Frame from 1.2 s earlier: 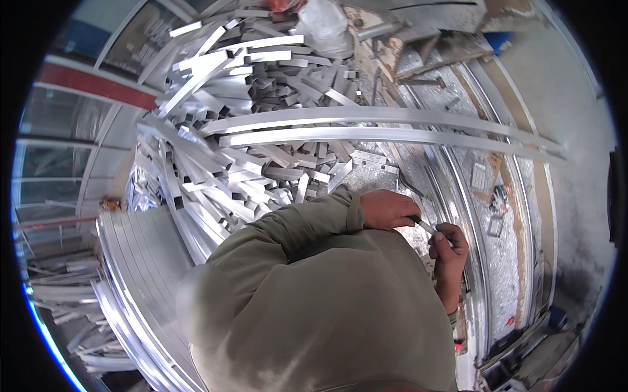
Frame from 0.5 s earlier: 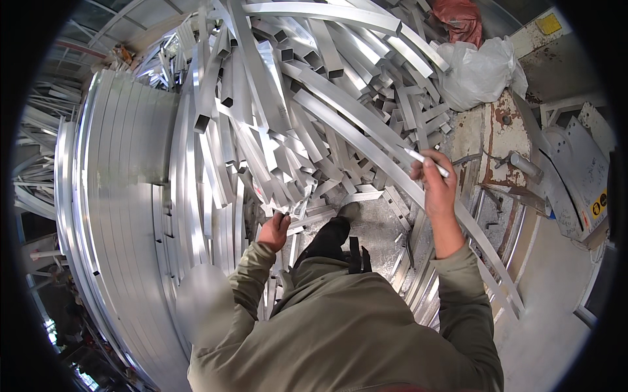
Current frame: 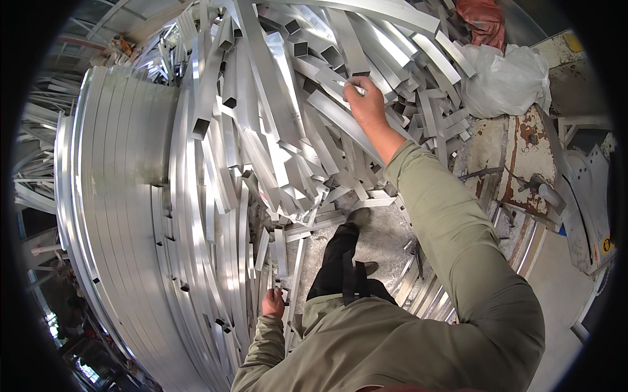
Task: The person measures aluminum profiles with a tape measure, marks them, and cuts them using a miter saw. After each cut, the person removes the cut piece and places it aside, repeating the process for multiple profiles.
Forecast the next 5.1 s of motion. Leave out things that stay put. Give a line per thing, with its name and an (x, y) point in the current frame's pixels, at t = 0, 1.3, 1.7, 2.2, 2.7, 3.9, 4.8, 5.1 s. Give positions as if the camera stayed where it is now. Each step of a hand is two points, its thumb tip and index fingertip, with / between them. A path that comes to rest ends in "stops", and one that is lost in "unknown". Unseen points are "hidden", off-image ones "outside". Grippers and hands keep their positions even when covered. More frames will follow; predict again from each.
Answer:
white marker pen: (354, 88) (352, 91) (348, 101) (323, 105) (329, 110) (351, 175) (478, 285) (458, 304)
black marker cap: (278, 290) hidden hidden hidden hidden (291, 275) (456, 272) (447, 295)
left hand: (278, 289)/(280, 296) (281, 297)/(283, 304) (280, 294)/(281, 302) (278, 305)/(282, 313) (278, 302)/(281, 310) (295, 276)/(294, 280) (451, 279)/(462, 267) (439, 304)/(447, 294)
right hand: (346, 84)/(348, 83) (344, 85)/(347, 84) (338, 98)/(341, 95) (318, 102)/(322, 98) (322, 107)/(326, 104) (345, 173)/(344, 173) (483, 286)/(475, 285) (470, 305)/(461, 300)

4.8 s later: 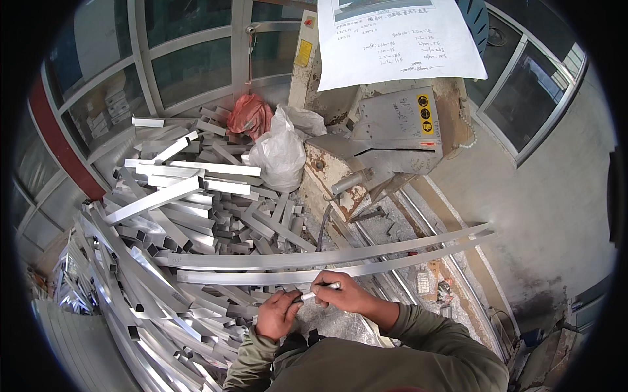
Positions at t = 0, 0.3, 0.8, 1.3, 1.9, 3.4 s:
white marker pen: (319, 291) (341, 310) (353, 321) (401, 345) outside outside
black marker cap: (297, 299) (326, 313) (335, 320) (397, 332) outside outside
left hand: (301, 304)/(299, 293) (326, 322)/(325, 313) (334, 328)/(333, 319) (339, 314)/(342, 294) (290, 323)/(292, 315) (419, 374)/(422, 369)
right hand: (314, 289)/(314, 293) (347, 302)/(341, 306) (365, 324)/(365, 326) (402, 353)/(399, 356) outside outside

